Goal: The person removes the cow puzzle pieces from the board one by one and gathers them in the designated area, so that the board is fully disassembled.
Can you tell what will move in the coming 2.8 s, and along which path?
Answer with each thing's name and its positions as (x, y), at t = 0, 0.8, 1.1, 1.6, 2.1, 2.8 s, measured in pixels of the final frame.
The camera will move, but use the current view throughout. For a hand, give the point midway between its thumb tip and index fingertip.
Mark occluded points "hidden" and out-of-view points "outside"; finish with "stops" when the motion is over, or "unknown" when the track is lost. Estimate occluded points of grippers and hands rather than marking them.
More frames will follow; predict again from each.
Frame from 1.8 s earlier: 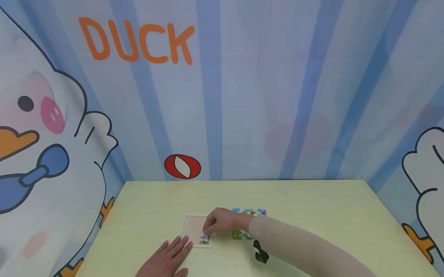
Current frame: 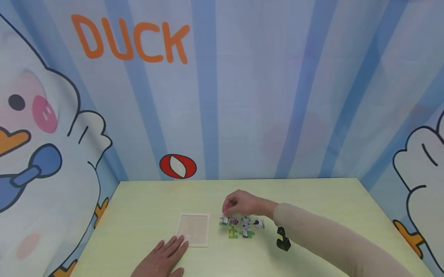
cow puzzle corner piece: (224, 221) (248, 223) (257, 226) (260, 234) stops
right hand: (224, 209) (246, 211) (253, 214) (257, 222) (257, 221) (258, 230)

